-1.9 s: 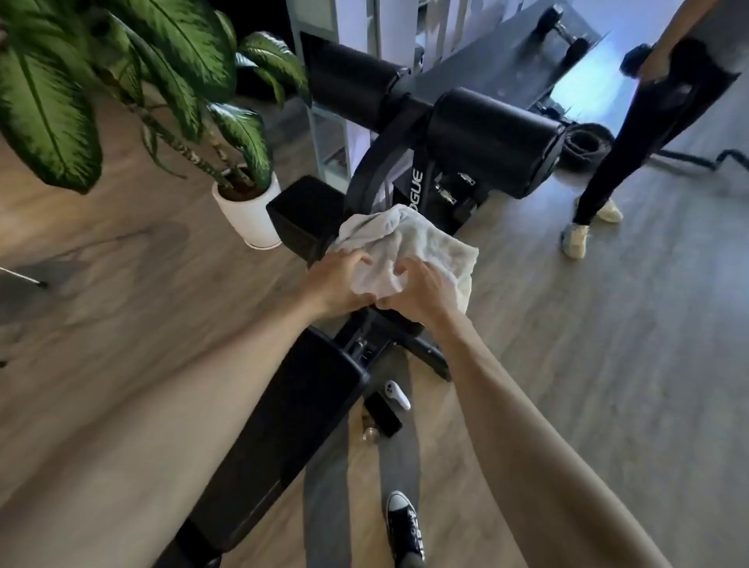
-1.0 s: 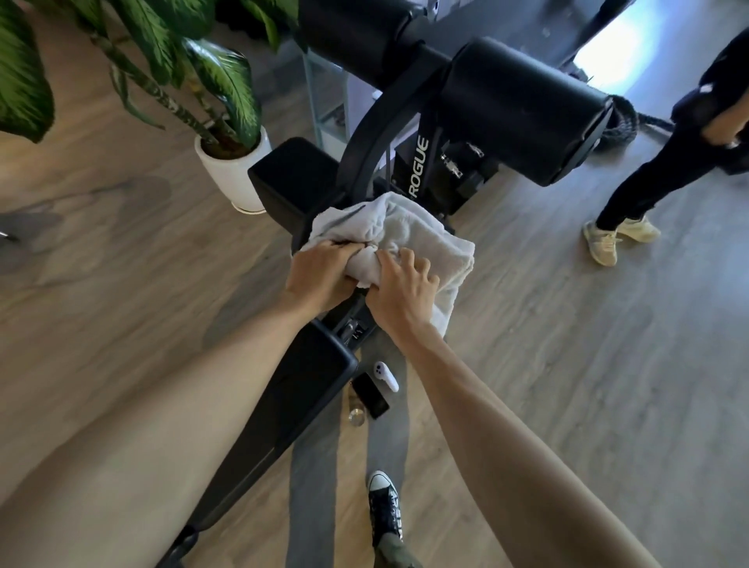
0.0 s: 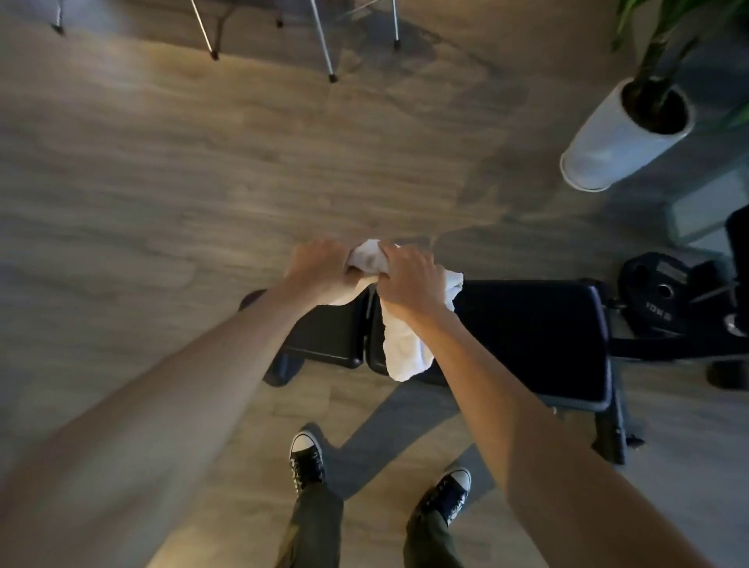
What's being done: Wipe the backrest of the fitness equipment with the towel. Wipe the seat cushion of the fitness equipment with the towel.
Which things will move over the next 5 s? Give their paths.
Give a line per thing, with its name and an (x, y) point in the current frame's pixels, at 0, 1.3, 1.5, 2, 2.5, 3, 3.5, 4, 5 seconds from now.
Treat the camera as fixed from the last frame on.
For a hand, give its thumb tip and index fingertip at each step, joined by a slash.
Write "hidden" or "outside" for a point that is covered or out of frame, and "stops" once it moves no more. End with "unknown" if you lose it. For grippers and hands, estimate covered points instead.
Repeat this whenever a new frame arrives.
white towel: (404, 299) (283, 294) (281, 294) (305, 311) (326, 296) (339, 327) (392, 288) (390, 312) (408, 304)
left hand: (355, 265)/(356, 251) (279, 307)/(267, 279) (277, 319)/(267, 294) (302, 339)/(292, 316) (323, 320)/(321, 295) (342, 358)/(336, 329) (396, 298)/(386, 273) (392, 346)/(383, 319) (414, 323)/(404, 294)
right hand: (387, 275)/(375, 246) (279, 306)/(274, 284) (283, 321)/(275, 301) (316, 342)/(304, 322) (337, 323)/(327, 302) (356, 357)/(344, 340) (400, 298)/(397, 282) (400, 347)/(393, 331) (419, 320)/(413, 307)

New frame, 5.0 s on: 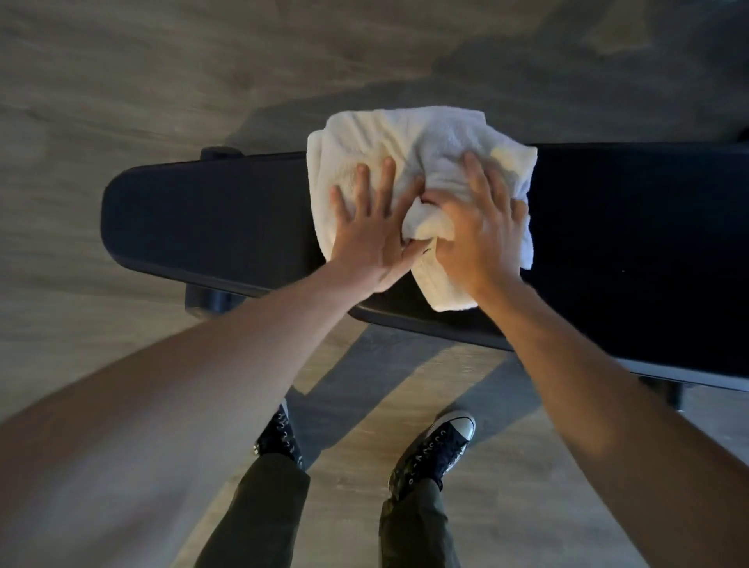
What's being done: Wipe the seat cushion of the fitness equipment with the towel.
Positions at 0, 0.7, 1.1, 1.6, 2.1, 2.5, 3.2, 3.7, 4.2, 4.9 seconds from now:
white towel: (421, 193) (450, 283) (493, 224) (541, 189) (543, 298) (617, 197) (654, 210) (622, 315) (714, 228) (698, 286)
left hand: (434, 233)/(414, 172) (451, 357)/(443, 295) (501, 279)/(488, 214) (548, 247)/(533, 184) (536, 368)/(536, 304) (636, 248)/(619, 184) (645, 281)/(642, 215) (609, 400)/(620, 328) (722, 294)/(697, 205) (693, 366)/(679, 285)
right hand: (442, 226)/(432, 198) (466, 365)/(461, 320) (506, 277)/(504, 242) (546, 235)/(547, 210) (542, 378)/(550, 338) (631, 235)/(630, 210) (657, 270)/(651, 247) (644, 392)/(646, 359) (710, 282)/outside (686, 363)/outside

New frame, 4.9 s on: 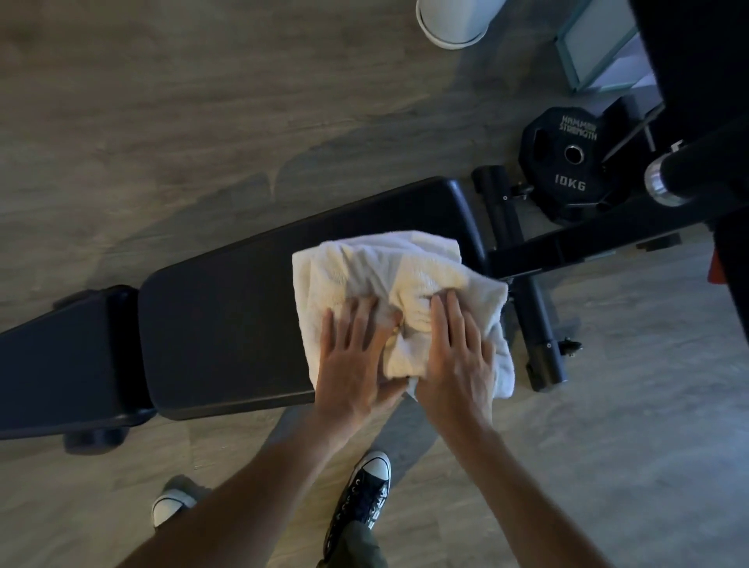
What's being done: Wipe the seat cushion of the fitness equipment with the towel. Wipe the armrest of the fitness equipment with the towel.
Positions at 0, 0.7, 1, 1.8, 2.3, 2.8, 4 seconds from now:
white towel: (400, 307) (414, 225) (416, 228) (363, 355) (279, 398) (238, 387) outside
left hand: (417, 373)/(388, 310) (428, 270)/(405, 213) (431, 277)/(408, 218) (358, 423)/(350, 363) (252, 417)/(268, 373) (172, 364)/(210, 270) outside
right hand: (419, 371)/(444, 303) (435, 262)/(450, 195) (444, 270)/(456, 200) (381, 419)/(401, 354) (291, 428)/(299, 369) (242, 389)/(281, 310) unknown

